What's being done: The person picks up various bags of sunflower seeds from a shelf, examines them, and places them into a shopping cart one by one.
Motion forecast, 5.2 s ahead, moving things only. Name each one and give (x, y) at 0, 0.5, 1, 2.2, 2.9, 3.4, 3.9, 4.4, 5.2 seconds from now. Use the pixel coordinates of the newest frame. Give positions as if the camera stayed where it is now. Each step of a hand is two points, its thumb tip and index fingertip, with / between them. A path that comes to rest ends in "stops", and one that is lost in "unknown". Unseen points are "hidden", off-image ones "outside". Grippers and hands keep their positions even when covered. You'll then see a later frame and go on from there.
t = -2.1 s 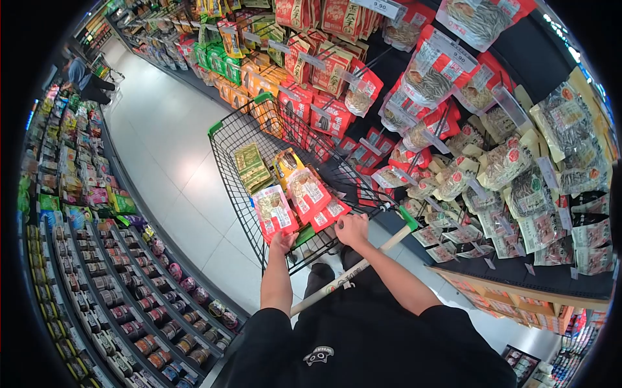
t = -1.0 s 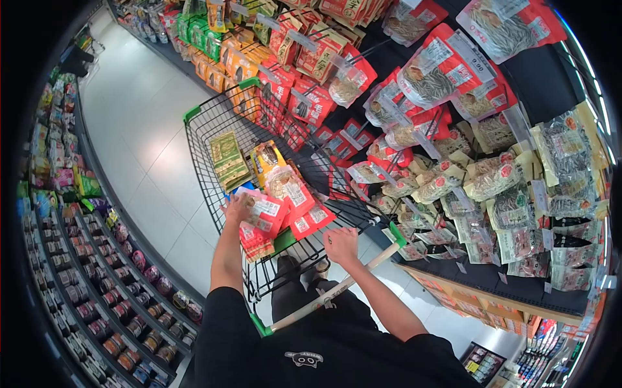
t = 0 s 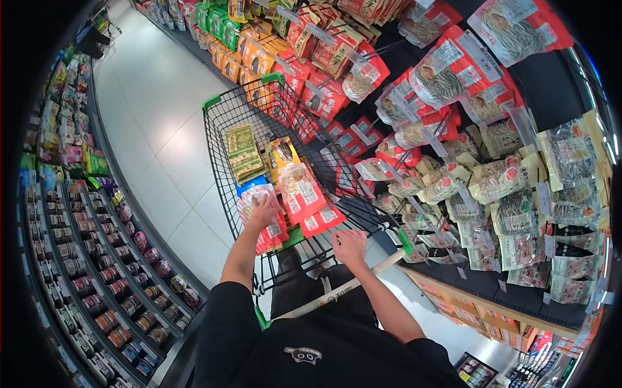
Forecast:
shopping cart with green corners: (287, 184) (296, 189) (315, 206) (307, 202) (313, 203) (313, 207) (313, 205) (310, 201) (349, 204)
red seed bag with clear window: (262, 210) (282, 227) stops
cream seed bag with red circle: (500, 178) (500, 178) (500, 178) (483, 172) (505, 194) (500, 194) (499, 194) (494, 211) (416, 279)
left hand: (271, 223)/(279, 208) (312, 253)/(304, 236) (346, 259)/(337, 251) (339, 250)/(333, 253) (341, 249)/(336, 251) (342, 250)/(336, 249) (342, 249)/(337, 249) (345, 247)/(339, 247) (435, 268)/(435, 262)
right hand: (335, 235)/(338, 237) (338, 242)/(341, 242) (433, 248)/(428, 246) (522, 172)/(523, 168) (537, 204)/(534, 200) (538, 198)/(533, 192) (536, 200)/(531, 194) (536, 214)/(531, 206) (466, 259)/(458, 249)

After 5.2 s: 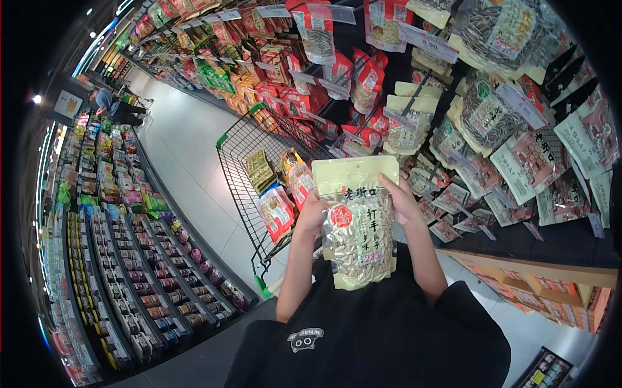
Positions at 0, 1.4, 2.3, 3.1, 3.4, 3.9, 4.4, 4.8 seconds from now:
cream seed bag with red circle: (358, 223) (346, 231) (320, 223) (248, 164) (256, 184) stops
left hand: (332, 190)/(337, 186) (318, 204)/(323, 200) (306, 195)/(309, 193) (245, 174)/(249, 175) (255, 196)/(261, 196) (257, 191)/(258, 188) (261, 192)/(264, 188) (253, 195)/(264, 195)
right hand: (383, 175)/(376, 168) (378, 176)/(356, 181) (326, 186)/(320, 186) (383, 230)/outside (275, 131)/outside (333, 147)/outside (315, 128)/outside (432, 222)/outside

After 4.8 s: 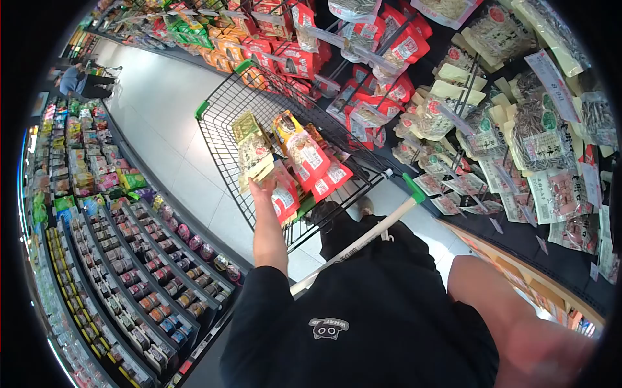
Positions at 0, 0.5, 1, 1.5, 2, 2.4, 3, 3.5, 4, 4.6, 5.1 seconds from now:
shopping cart with green corners: (289, 155) (289, 155) (307, 178) (304, 193) (322, 200) (334, 201) (330, 200) (327, 196) (343, 194) stops
cream seed bag with red circle: (256, 160) (284, 182) stops
cream seed bag with green circle: (540, 136) (540, 136) (540, 136) (540, 136) (540, 136) (539, 138) (533, 152) (528, 189) (467, 248) (430, 255) (435, 253)
cream seed bag with green circle: hidden hidden hidden hidden hidden hidden hidden hidden hidden (401, 240) (346, 260)
left hand: (247, 176)/(260, 174) (315, 195)/(309, 191) (338, 208)/(338, 205) (341, 215)/(341, 214) (361, 228)/(359, 222) (375, 235)/(371, 229) (370, 234)/(367, 227) (370, 233)/(367, 228) (413, 247)/(416, 231) (420, 266)/(417, 268) (316, 289)/(322, 267)

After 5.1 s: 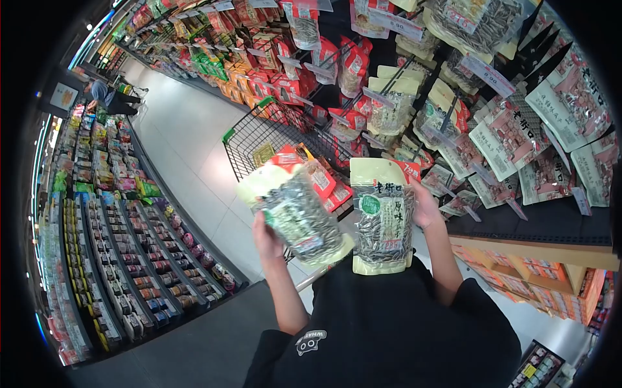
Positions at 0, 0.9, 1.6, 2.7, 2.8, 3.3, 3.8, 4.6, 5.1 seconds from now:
shopping cart with green corners: (277, 145) (277, 145) (277, 145) (282, 154) (281, 153) (280, 152) (293, 167) (315, 175) (316, 193)
cream seed bag with green circle: (295, 211) (358, 218) (342, 233) (293, 156) (298, 158) (293, 150) stops
left hand: (258, 213)/(267, 199) (344, 188)/(320, 171) (332, 186)/(329, 190) (290, 151)/(295, 149) (298, 153)/(304, 152) (293, 157)/(302, 161) (354, 200)/(352, 197) (370, 217)/(363, 216) (376, 223)/(368, 223)
right hand: (411, 175)/(394, 175) (391, 174)/(379, 176) (357, 159)/(346, 168) (345, 155)/(347, 162) (345, 155)/(347, 162) (343, 154)/(347, 160) (348, 155)/(353, 160) (382, 196)/(382, 188) (445, 206)/(443, 201)

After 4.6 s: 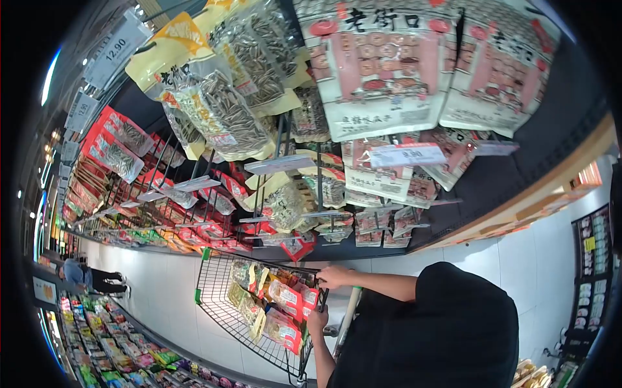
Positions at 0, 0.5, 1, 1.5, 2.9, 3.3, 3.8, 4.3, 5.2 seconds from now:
shopping cart with green corners: (262, 303) (272, 314) (272, 310) (274, 309) (275, 313) (266, 310) stops
pale green illustrated seed bag: (377, 167) (377, 167) (377, 167) (376, 166) (383, 224) (374, 264) (357, 288) (359, 294) (353, 297)
left hand: (326, 306)/(322, 307) (332, 308)/(328, 311) (336, 306)/(330, 312) (336, 303)/(332, 304) (338, 302)/(333, 303) (325, 297)/(319, 287) (305, 308)/(301, 291) (317, 314)/(321, 309) (286, 341)/(293, 335)
right hand: (321, 286)/(318, 279) (368, 267)/(364, 261) (413, 151)/(430, 134) (399, 133)/(408, 117) (416, 202)/(409, 195) (393, 241)/(383, 234) (365, 270)/(356, 265) (356, 273)/(350, 269) (349, 279)/(344, 276)

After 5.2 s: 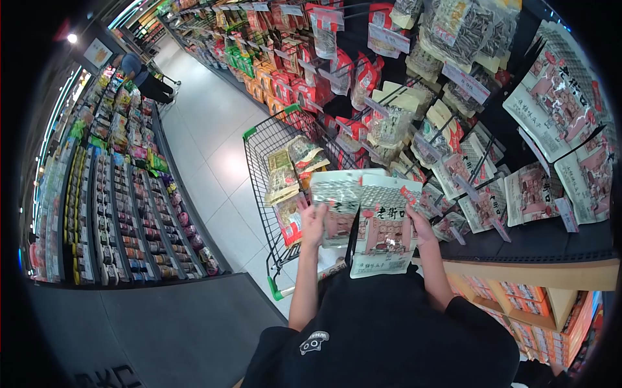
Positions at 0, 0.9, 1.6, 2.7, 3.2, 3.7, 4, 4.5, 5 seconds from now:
pale green illustrated seed bag: (386, 228) (385, 242) (400, 210) (401, 206) (399, 206) (389, 183) (383, 175) (354, 175) (345, 183)
pale green illustrated seed bag: (336, 206) (245, 260) (340, 134) (351, 154) (358, 166) stops
left hand: (319, 204)/(328, 205) (269, 206)/(275, 198) (279, 182)/(286, 186) (319, 207)/(327, 201) (331, 218)/(329, 207) (368, 208)/(355, 181) (371, 204)/(352, 177) (339, 198)/(350, 192) (335, 187)/(349, 182)
right hand: (407, 207)/(402, 203) (406, 228)/(404, 218) (421, 199)/(416, 194) (421, 196)/(419, 196) (420, 195)/(417, 195) (413, 166)/(409, 169) (409, 151)/(405, 152) (426, 157)/(400, 151) (416, 163)/(390, 155)

